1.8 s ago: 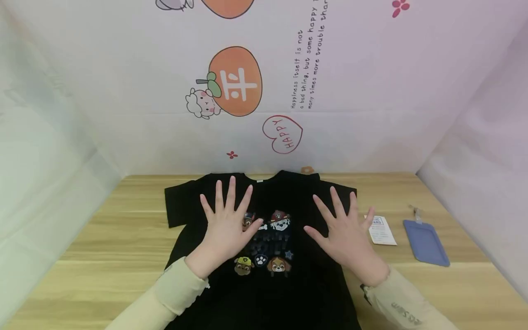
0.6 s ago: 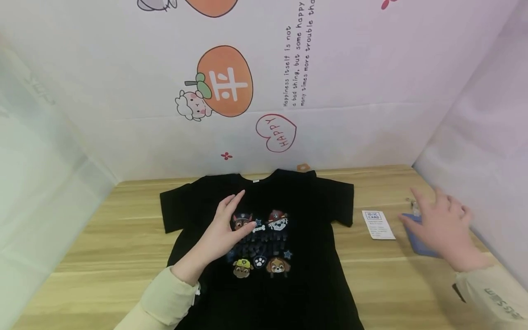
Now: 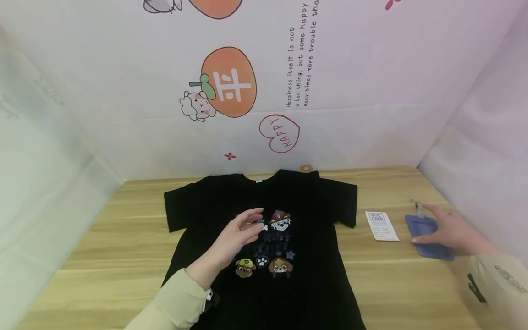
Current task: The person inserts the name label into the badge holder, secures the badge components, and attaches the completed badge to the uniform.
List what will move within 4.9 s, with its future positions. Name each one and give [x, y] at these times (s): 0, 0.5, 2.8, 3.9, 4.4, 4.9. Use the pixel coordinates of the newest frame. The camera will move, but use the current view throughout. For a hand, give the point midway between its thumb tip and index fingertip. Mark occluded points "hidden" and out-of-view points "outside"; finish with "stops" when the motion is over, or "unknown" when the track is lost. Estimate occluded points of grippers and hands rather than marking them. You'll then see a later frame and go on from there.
blue badge holder with clear window: [426, 235] [426, 236] [382, 208] [301, 209] [288, 218] [282, 224]
clear badge strap with metal pin: [419, 209] [419, 209] [389, 184] [312, 184] [299, 190] [292, 197]
left hand: [268, 217] [275, 218] [287, 210] [290, 210] [285, 206] [281, 207]
right hand: [425, 222] [426, 221] [399, 196] [323, 195] [308, 204] [305, 207]

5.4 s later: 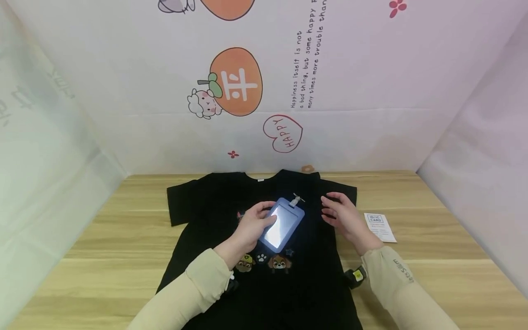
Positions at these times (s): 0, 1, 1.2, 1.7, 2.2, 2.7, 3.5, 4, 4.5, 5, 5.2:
blue badge holder with clear window: [281, 225] [276, 241] [275, 241] [272, 239] [271, 234] [272, 232] [273, 223] stops
clear badge strap with metal pin: [295, 201] [300, 223] [300, 222] [300, 224] [296, 221] [293, 217] [289, 212] [285, 216] [284, 218] stops
left hand: [281, 209] [281, 223] [281, 223] [277, 224] [272, 222] [271, 217] [277, 214] [279, 214] [282, 214] stops
right hand: [329, 194] [307, 205] [306, 212] [309, 217] [309, 216] [305, 212] [301, 208] [292, 216] [292, 218] [291, 220] [293, 226]

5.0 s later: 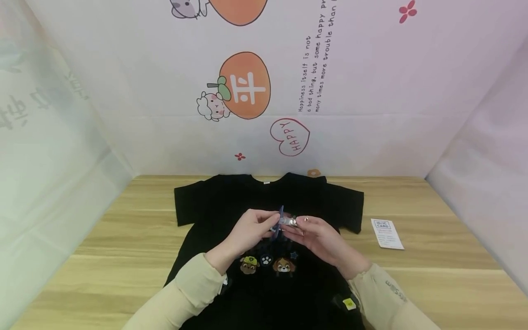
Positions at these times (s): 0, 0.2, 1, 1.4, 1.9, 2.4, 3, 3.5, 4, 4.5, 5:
clear badge strap with metal pin: [290, 221] [290, 224] [286, 227] [289, 229] [290, 226] [298, 219] [302, 217] [306, 217] [311, 220] [308, 221] [306, 223]
left hand: [286, 216] [289, 218] [287, 221] [287, 228] [283, 231] [287, 215] [281, 210] [271, 211] [269, 211] [269, 215] [269, 217]
right hand: [297, 223] [299, 228] [297, 233] [304, 235] [305, 231] [316, 226] [320, 224] [323, 223] [322, 221] [323, 220] [318, 218]

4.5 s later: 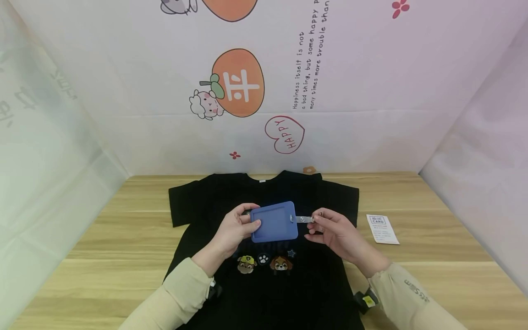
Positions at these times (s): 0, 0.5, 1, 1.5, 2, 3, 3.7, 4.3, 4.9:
blue badge holder with clear window: [274, 223] [273, 224] [270, 223] [261, 221] [250, 221] [251, 224] [253, 225] [253, 223] [255, 220]
clear badge strap with metal pin: [304, 219] [302, 221] [301, 218] [308, 217] [304, 225] [301, 242] stops
left hand: [266, 214] [265, 216] [264, 217] [254, 217] [244, 218] [244, 220] [246, 221] stops
right hand: [319, 218] [314, 217] [316, 215] [322, 208] [316, 214] [309, 232] [309, 232] [310, 224] [316, 201]

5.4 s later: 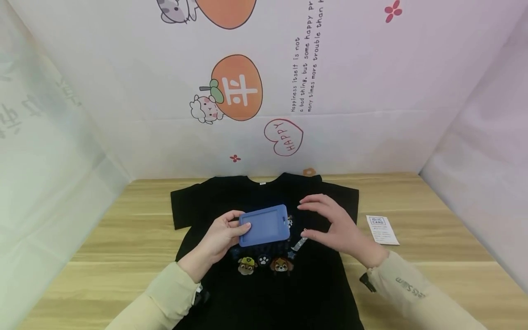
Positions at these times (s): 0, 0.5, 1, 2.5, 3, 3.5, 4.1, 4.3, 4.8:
blue badge holder with clear window: [264, 225] [270, 231] [273, 236] [283, 224] [281, 229] [280, 232] stops
left hand: [255, 221] [263, 224] [267, 228] [267, 215] [268, 214] [270, 217] stops
right hand: [303, 220] [290, 248] [291, 251] [303, 217] [299, 220] [299, 222] stops

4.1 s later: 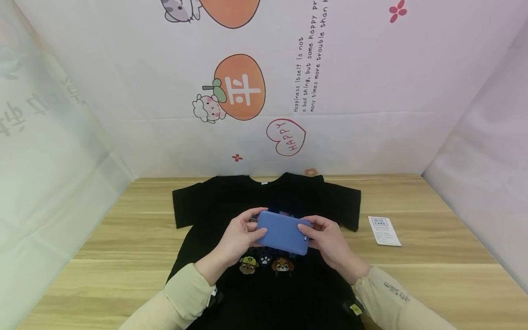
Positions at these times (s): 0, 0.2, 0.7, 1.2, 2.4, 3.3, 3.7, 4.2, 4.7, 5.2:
blue badge holder with clear window: [282, 233] [281, 233] [280, 234] [278, 234] [277, 235] [274, 234] [273, 235] [273, 235] [268, 234] [259, 228]
solid blue badge back plate: [283, 233] [283, 233] [284, 234] [285, 236] [291, 241] [296, 242] [297, 241] [297, 241] [300, 242] [306, 236]
left hand: [273, 219] [273, 219] [272, 220] [271, 221] [272, 220] [267, 219] [267, 219] [265, 219] [260, 218] [248, 213]
right hand: [303, 224] [303, 225] [302, 225] [301, 226] [308, 233] [315, 232] [316, 232] [316, 232] [319, 232] [322, 225]

